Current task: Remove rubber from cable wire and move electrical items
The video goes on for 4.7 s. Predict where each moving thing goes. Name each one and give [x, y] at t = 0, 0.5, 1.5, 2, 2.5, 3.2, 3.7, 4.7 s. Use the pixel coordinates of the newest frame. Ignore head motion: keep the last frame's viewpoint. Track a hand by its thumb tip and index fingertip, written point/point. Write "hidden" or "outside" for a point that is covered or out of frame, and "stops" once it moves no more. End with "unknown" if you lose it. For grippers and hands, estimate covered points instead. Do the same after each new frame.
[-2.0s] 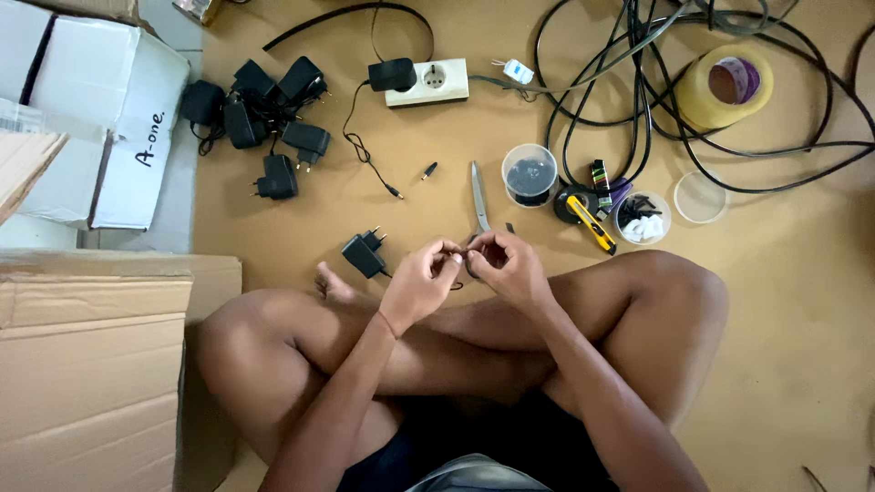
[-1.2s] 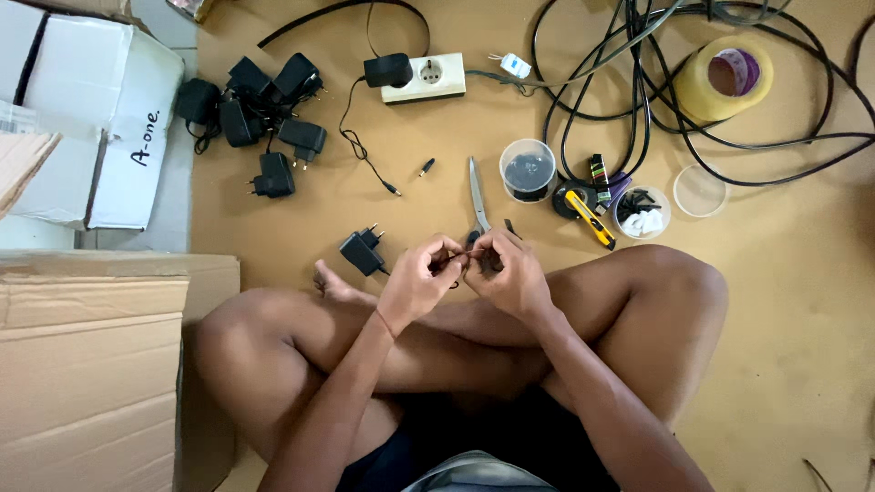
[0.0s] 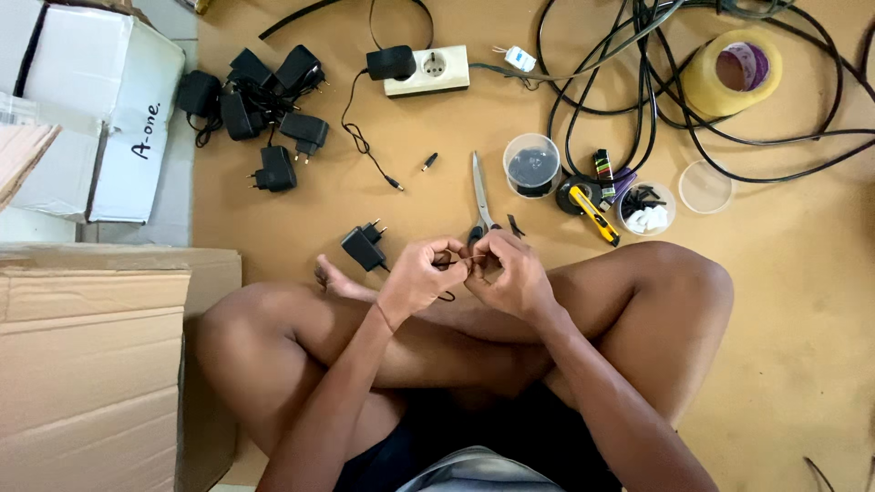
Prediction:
left hand: [475, 266]/[476, 260] [473, 271]/[476, 260] [473, 258]/[474, 257] [464, 254]/[466, 253] [450, 247]/[453, 246] [461, 258]/[465, 257] [464, 262]/[468, 259] [473, 265]/[476, 260]
right hand: [473, 264]/[479, 264] [476, 266]/[478, 269] [480, 261]/[480, 263] [481, 257]/[485, 256] [492, 233]/[492, 230] [473, 257]/[472, 256] [473, 259]/[473, 260] [472, 271]/[475, 268]

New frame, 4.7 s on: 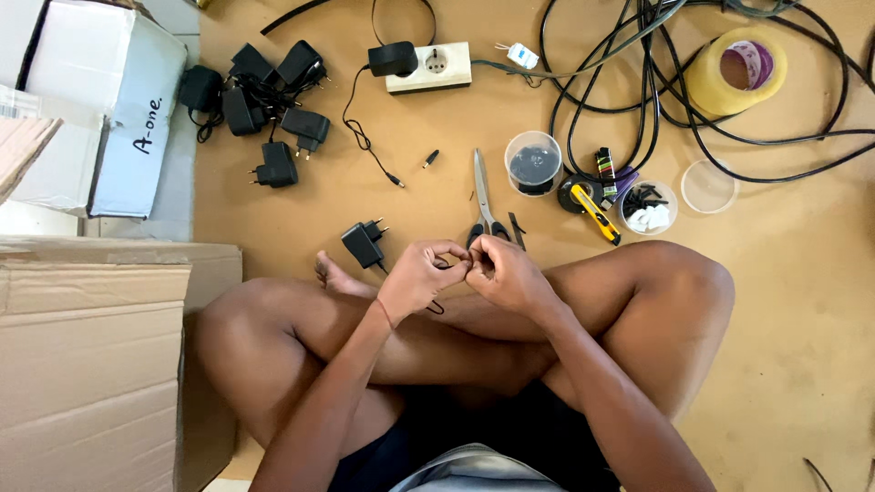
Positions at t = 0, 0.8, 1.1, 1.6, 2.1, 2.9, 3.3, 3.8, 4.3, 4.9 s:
left hand: [474, 263]/[477, 257] [466, 258]/[469, 254] [463, 256]/[465, 259] [426, 231]/[435, 234] [447, 239]/[455, 234] [458, 253]/[464, 248] [463, 252]/[468, 247] [451, 244]/[457, 240] stops
right hand: [472, 268]/[476, 266] [480, 257]/[485, 254] [478, 253]/[484, 251] [503, 235]/[509, 236] [473, 243]/[471, 230] [464, 245]/[465, 242] [468, 251]/[469, 244] [463, 246]/[469, 249] [471, 235]/[467, 239] [464, 242]/[470, 249]

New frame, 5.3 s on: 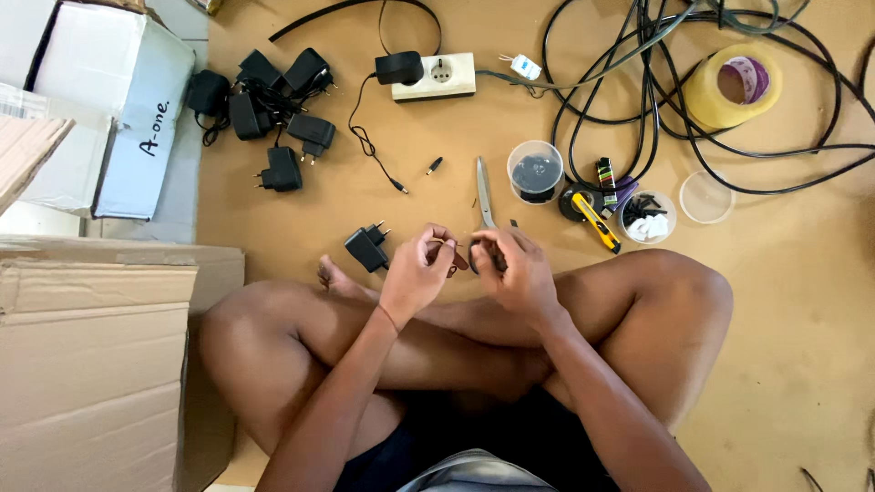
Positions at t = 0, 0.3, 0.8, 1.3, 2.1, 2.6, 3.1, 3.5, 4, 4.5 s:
left hand: [450, 246]/[457, 244] [453, 246]/[458, 246] [458, 249]/[464, 247] [465, 259]/[472, 260] [467, 259]/[472, 262] [468, 262]/[469, 259] [461, 259]/[461, 256] stops
right hand: [473, 245]/[473, 243] [470, 249]/[466, 247] [472, 248]/[477, 257] [475, 253]/[479, 203] [470, 249]/[470, 241] [476, 239]/[492, 262] [467, 253]/[465, 238] [470, 247]/[472, 250] [481, 246]/[474, 226] [472, 243]/[475, 249]

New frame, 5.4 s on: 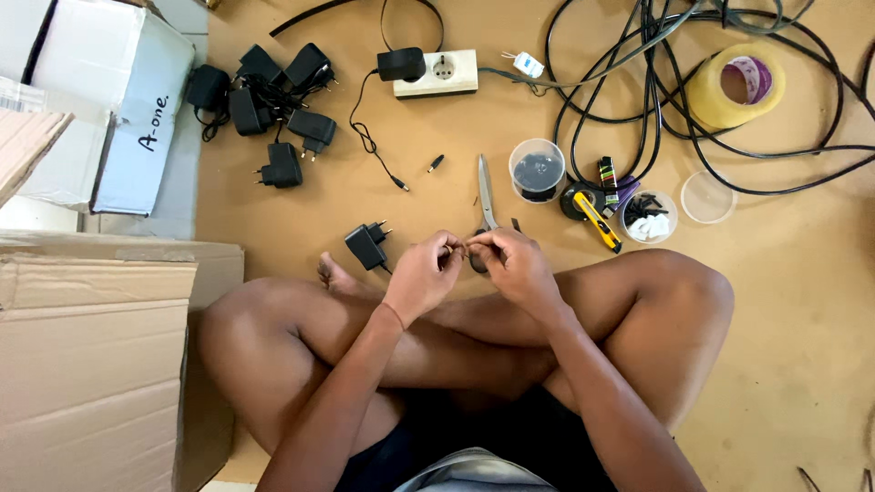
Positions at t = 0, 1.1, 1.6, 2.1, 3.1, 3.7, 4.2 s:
left hand: [460, 257]/[463, 252] [460, 253]/[462, 249] [463, 258]/[465, 253] [459, 253]/[460, 250] [445, 241]/[446, 240] [451, 245]/[452, 243] [455, 248]/[456, 246]
right hand: [473, 243]/[471, 244] [475, 240]/[474, 246] [479, 238]/[496, 262] [474, 241]/[470, 239] stops

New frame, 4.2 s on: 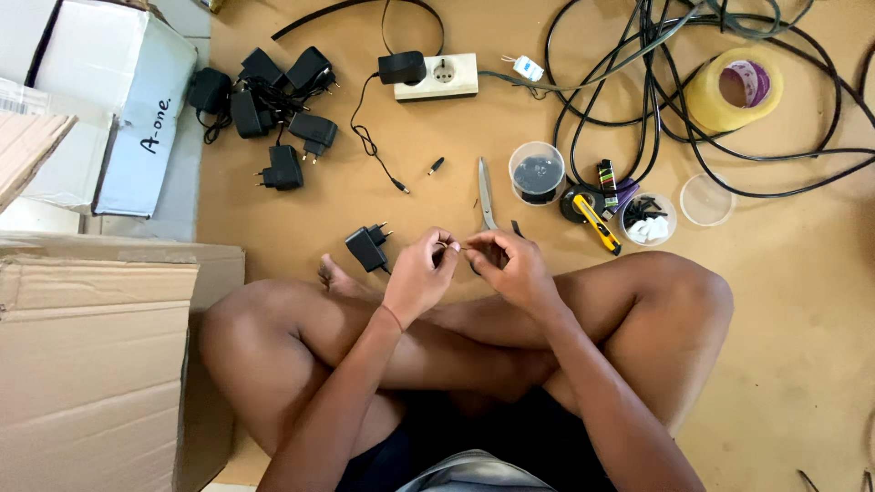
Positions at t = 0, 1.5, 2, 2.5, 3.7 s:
white power strip: [436, 77] [436, 77] [436, 77] [436, 77] [759, 190]
black power adapter with barrel plug: [401, 68] [401, 68] [401, 68] [401, 68] [740, 165]
left hand: [455, 250]/[456, 247] [458, 247]/[464, 244] [442, 245]/[444, 244] [374, 202]/[377, 206] [376, 191]/[377, 188]
right hand: [470, 251]/[467, 244] [473, 246]/[472, 249] [492, 232]/[486, 256] [456, 162]/[460, 141] [741, 217]/[806, 170]

